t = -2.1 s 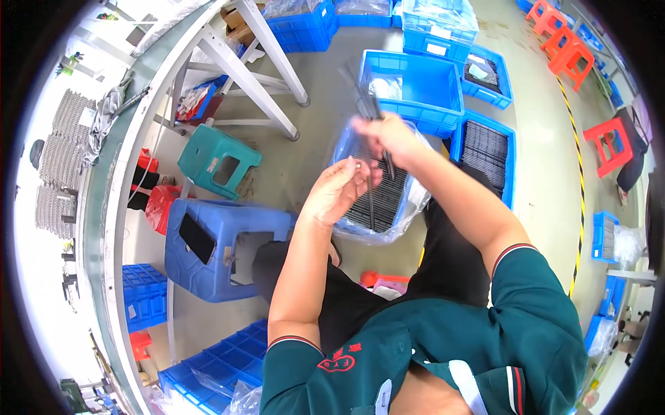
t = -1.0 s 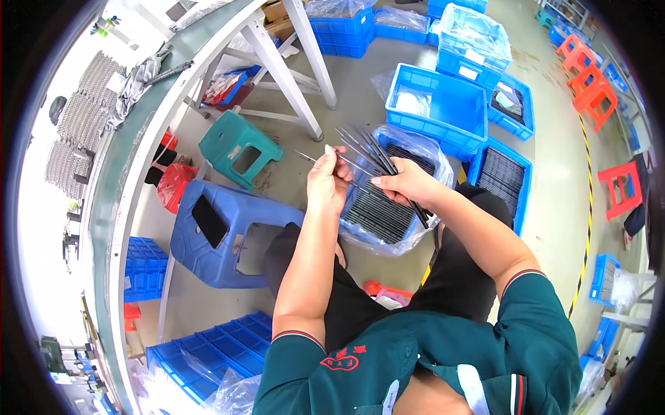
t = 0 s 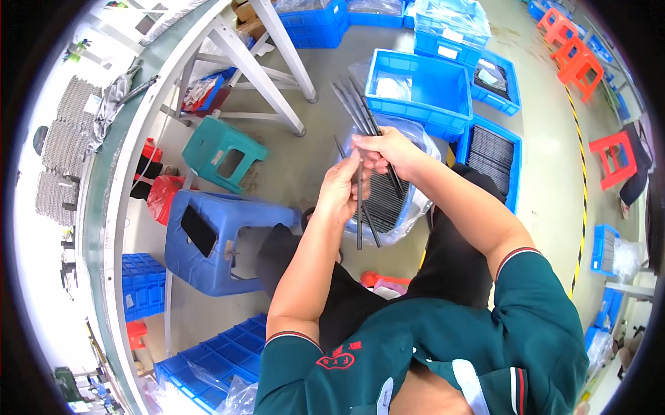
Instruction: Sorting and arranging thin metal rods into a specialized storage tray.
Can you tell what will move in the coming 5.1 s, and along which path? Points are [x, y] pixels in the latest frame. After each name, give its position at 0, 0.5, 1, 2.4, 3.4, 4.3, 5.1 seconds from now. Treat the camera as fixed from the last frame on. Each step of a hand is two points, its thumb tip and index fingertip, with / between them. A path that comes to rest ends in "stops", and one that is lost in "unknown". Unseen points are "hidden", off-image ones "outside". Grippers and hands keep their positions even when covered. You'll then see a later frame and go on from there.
bundle of thin dark metal rods: [374, 135] [410, 93] [362, 138] [376, 137] [358, 144] [379, 163] [375, 133]
bundle of thin dark metal rods: [359, 197] [355, 195] [351, 194] [335, 173] [363, 201] [334, 172] [351, 193]
left hand: [350, 151]/[363, 165] [352, 156]/[365, 174] [343, 153]/[355, 169] [326, 143]/[339, 155] [352, 158]/[366, 175] [306, 141]/[324, 145] [336, 146]/[348, 160]
right hand: [355, 136]/[361, 147] [393, 95]/[399, 107] [350, 147]/[360, 149] [356, 140]/[366, 146] [347, 149]/[355, 156] [361, 169]/[368, 169] [358, 135]/[365, 144]

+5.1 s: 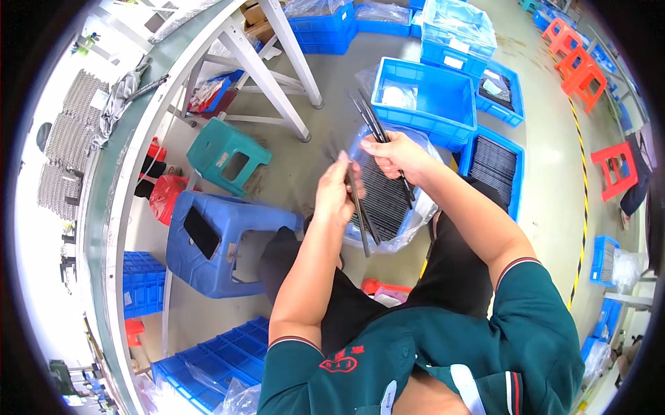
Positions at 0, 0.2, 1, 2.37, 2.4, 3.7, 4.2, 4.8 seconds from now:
bundle of thin dark metal rods: [382, 141] [380, 140] [363, 144] [384, 145] [384, 143] [360, 141] [381, 168] [381, 174]
bundle of thin dark metal rods: [356, 200] [373, 211] [371, 209] [347, 183] [349, 186] [363, 201] [334, 181] [344, 185]
left hand: [343, 152]/[354, 167] [368, 161]/[378, 179] [360, 163]/[372, 181] [334, 149]/[346, 164] [337, 150]/[348, 165] [352, 159]/[364, 177] [305, 147]/[323, 151] [325, 147]/[342, 156]
right hand: [365, 143]/[372, 151] [365, 142]/[372, 153] [350, 151]/[365, 157] [367, 150]/[372, 155] [367, 147]/[369, 152] [354, 145]/[367, 152] [367, 173]/[379, 175] [363, 173]/[371, 177]

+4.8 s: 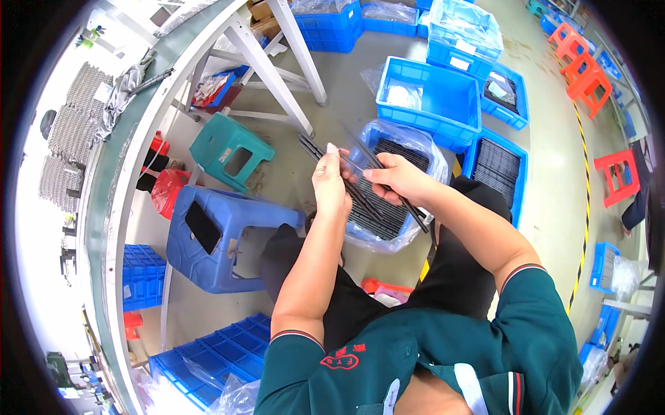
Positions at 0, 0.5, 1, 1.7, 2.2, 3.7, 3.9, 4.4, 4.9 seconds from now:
bundle of thin dark metal rods: [384, 174] [382, 176] [385, 134] [397, 132] [366, 142] [375, 142] [413, 112] [384, 143] [382, 168]
bundle of thin dark metal rods: [347, 184] [355, 186] [359, 192] [366, 201] [355, 187] [369, 205] [374, 212] [372, 198] [336, 182]
small silver metal ring: hidden hidden hidden [365, 170] [348, 160] hidden hidden [370, 168] [320, 151]
left hand: [330, 145]/[346, 155] [345, 148]/[361, 160] [350, 152]/[361, 166] [358, 161]/[372, 178] [335, 152]/[351, 165] [362, 154]/[372, 175] [381, 170]/[384, 191] [359, 158]/[373, 178] [312, 147]/[330, 154]
right hand: [367, 172]/[374, 177] [361, 160]/[366, 171] [371, 136]/[372, 143] [385, 117]/[390, 132] [363, 143]/[366, 151] [363, 138]/[368, 151] [405, 91]/[407, 103] [364, 131]/[373, 142] [367, 152]/[356, 148]

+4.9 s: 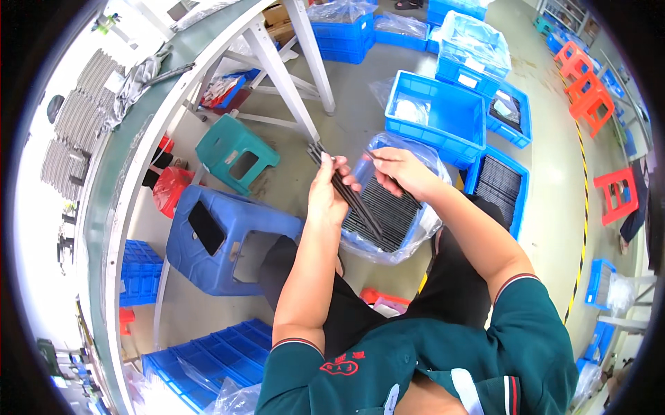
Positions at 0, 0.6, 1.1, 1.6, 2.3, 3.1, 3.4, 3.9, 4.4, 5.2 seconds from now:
bundle of thin dark metal rods: [393, 179] [389, 196] [359, 182] [419, 133] hidden hidden hidden hidden hidden hidden
bundle of thin dark metal rods: [346, 191] [355, 190] [358, 197] [384, 214] [382, 205] [366, 219] [375, 228] hidden hidden hidden
small silver metal ring: [332, 159] hidden hidden [390, 188] [381, 171] [303, 178] [300, 179] [299, 178] [305, 178] [321, 156]
left hand: [325, 154]/[342, 162] [337, 153]/[352, 160] [348, 158]/[359, 170] [385, 175]/[388, 193] [376, 159]/[382, 177] [289, 170]/[310, 186] [284, 171]/[307, 186] [284, 170]/[306, 188] [290, 170]/[312, 186] [315, 149]/[331, 162]
right hand: [379, 163]/[368, 158] [376, 186]/[365, 168] [367, 163]/[363, 167] [428, 101]/[428, 113] [367, 149]/[364, 166] [356, 219]/[367, 215] [364, 229]/[372, 221] [381, 223]/[386, 218] [377, 241]/[376, 240] [417, 162]/[417, 158]

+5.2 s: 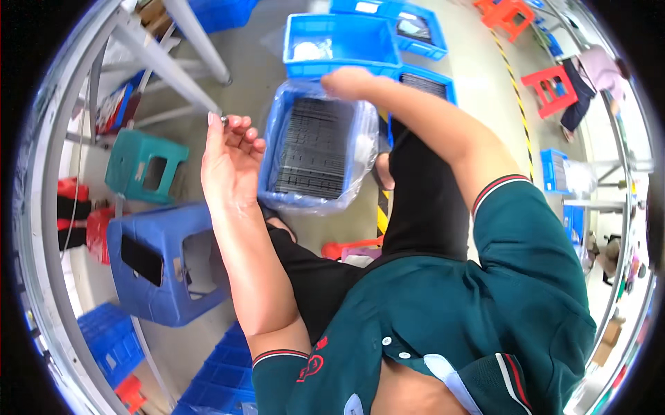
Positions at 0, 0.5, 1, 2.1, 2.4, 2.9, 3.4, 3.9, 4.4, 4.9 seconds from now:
second bundle of thin dark metal rods: hidden hidden hidden [428, 134] [427, 134] [436, 127] [338, 73] [298, 120] [304, 120] [306, 118]
small silver metal ring: [223, 119] [261, 123] [280, 120] [281, 121] [280, 121] [265, 112] [225, 117] [207, 128] hidden hidden
left hand: [213, 114]/[237, 122] [253, 115]/[269, 128] [271, 113]/[285, 126] [273, 115]/[286, 125] [272, 114]/[285, 125] [257, 107]/[272, 118] [214, 117]/[236, 117] [196, 130]/[218, 124] [226, 111]/[246, 117] [243, 107]/[263, 113]
right hand: [335, 95]/[335, 91] [467, 149]/[465, 147] [438, 144]/[438, 135] [431, 131]/[433, 130] [434, 138]/[433, 136] [433, 131]/[441, 137] [334, 89]/[347, 94] [295, 135]/[309, 138] [288, 130]/[299, 134] [289, 124]/[297, 130]

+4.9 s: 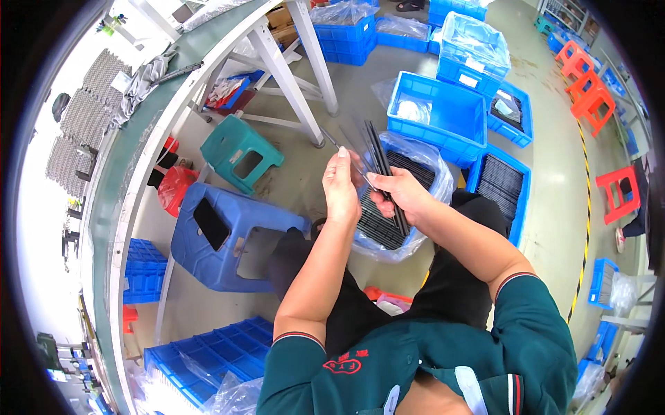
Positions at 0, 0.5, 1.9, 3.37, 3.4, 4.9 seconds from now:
second bundle of thin dark metal rods: [384, 174] [384, 175] [382, 166] [403, 155] [404, 154] [412, 136]
small silver metal ring: hidden hidden hidden [357, 161] [356, 159] [392, 181]
left hand: [340, 149]/[353, 159] [337, 147]/[351, 151] [334, 142]/[346, 144] [328, 151]/[355, 157] [334, 153]/[356, 156] [387, 168]/[399, 186]
right hand: [370, 175]/[375, 181] [368, 173]/[371, 181] [365, 166]/[371, 174] [395, 172]/[399, 171] [395, 171]/[399, 170] [394, 136]/[399, 147]

